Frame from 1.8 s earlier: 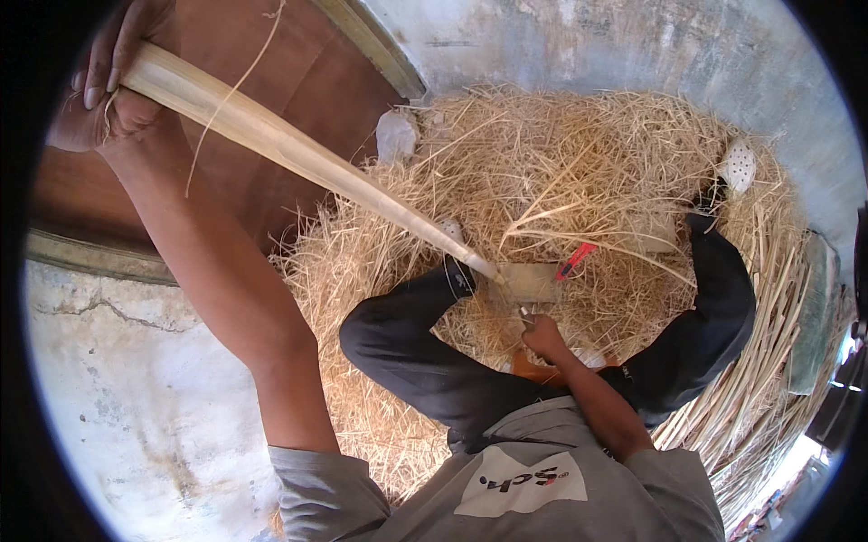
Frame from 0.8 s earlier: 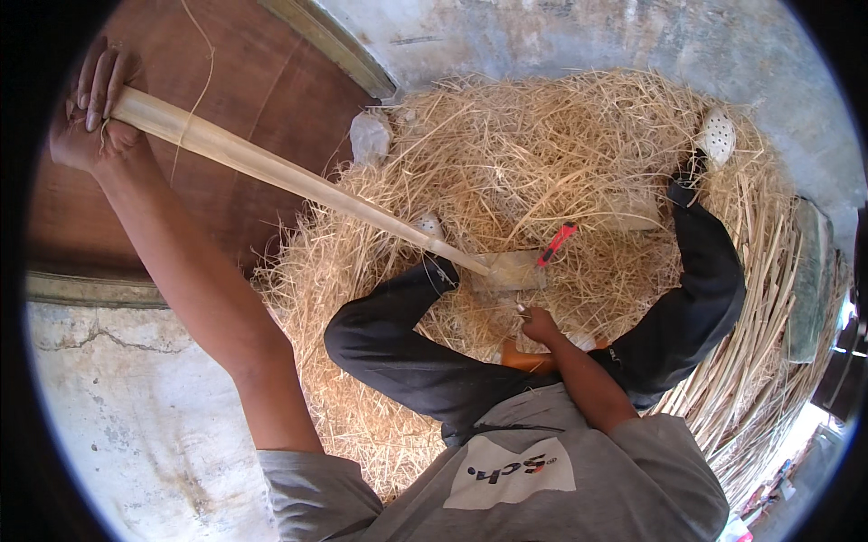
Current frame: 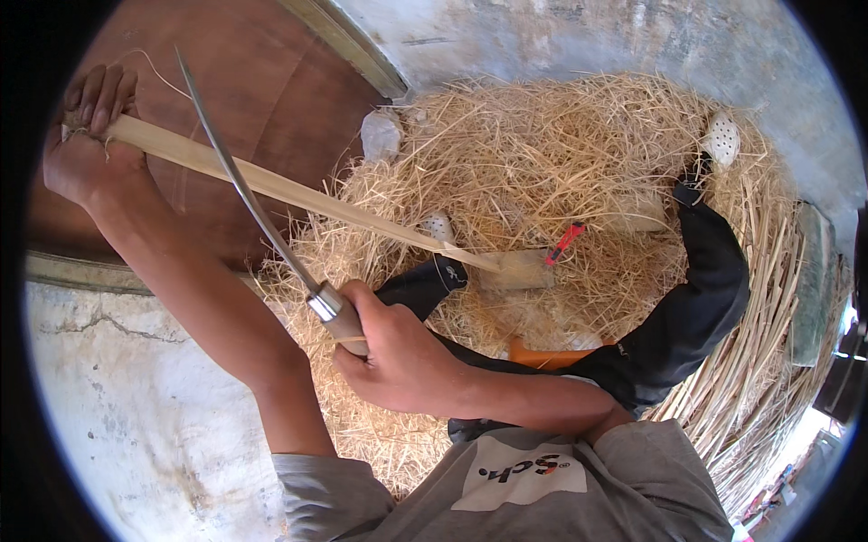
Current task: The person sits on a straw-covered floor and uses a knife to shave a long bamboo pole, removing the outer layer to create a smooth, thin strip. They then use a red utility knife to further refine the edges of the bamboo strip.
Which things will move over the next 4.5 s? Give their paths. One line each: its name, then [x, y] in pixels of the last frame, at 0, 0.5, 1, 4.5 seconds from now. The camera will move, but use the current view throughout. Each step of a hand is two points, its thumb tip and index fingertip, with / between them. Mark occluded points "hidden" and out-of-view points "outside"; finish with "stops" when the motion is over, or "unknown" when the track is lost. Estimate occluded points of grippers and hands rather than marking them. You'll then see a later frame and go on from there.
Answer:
long bamboo strip: [298, 195] [275, 207] [264, 200] hidden
large curved steel knife: [264, 224] [290, 262] [213, 279] [447, 264]
right hand: [343, 351]/[344, 311] [390, 386]/[390, 347] [345, 408]/[344, 353] [470, 339]/[470, 316]

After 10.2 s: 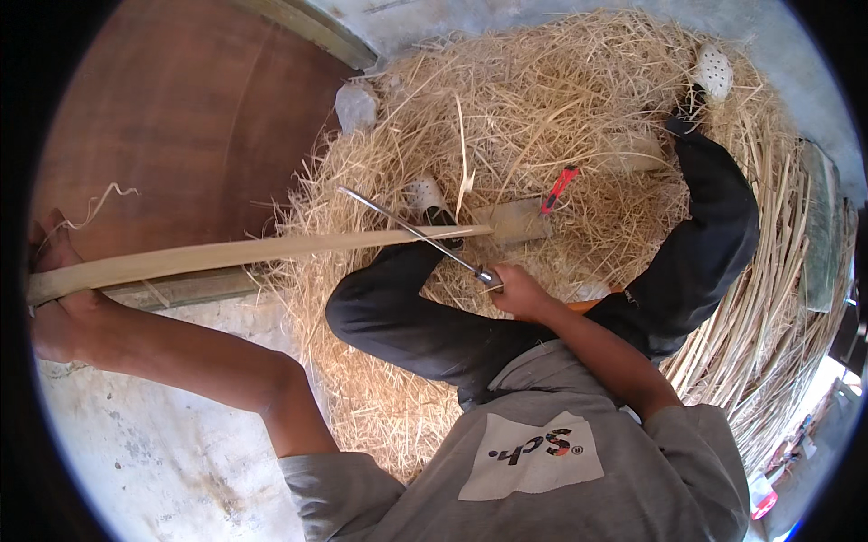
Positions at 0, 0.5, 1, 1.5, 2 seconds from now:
large curved steel knife: [434, 243] [445, 251] [492, 248] [515, 243] [519, 247]
right hand: [496, 293]/[489, 276] [510, 288]/[501, 272] [532, 286]/[530, 276] [553, 272]/[549, 266] [559, 276]/[556, 269]

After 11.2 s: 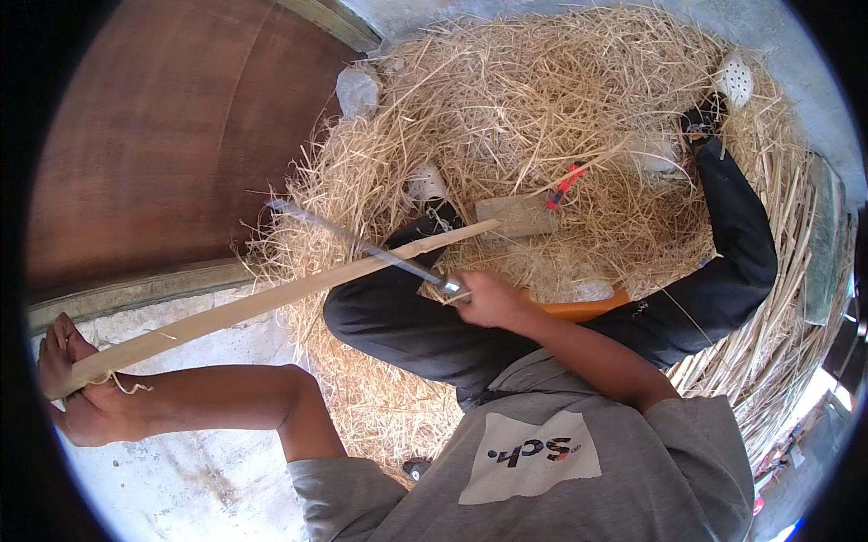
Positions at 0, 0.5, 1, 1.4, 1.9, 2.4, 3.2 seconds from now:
long bamboo strip: hidden hidden [276, 305] [271, 288] [259, 284] [264, 277] [268, 268]
large curved steel knife: [382, 255] [363, 273] [418, 255] [421, 257] [505, 242] [512, 238] [551, 236]
right hand: [467, 299]/[459, 285] [459, 313]/[451, 295] [490, 291]/[485, 275] [497, 292]/[491, 278] [530, 275]/[527, 264] [549, 270]/[546, 264] [601, 261]/[594, 253]

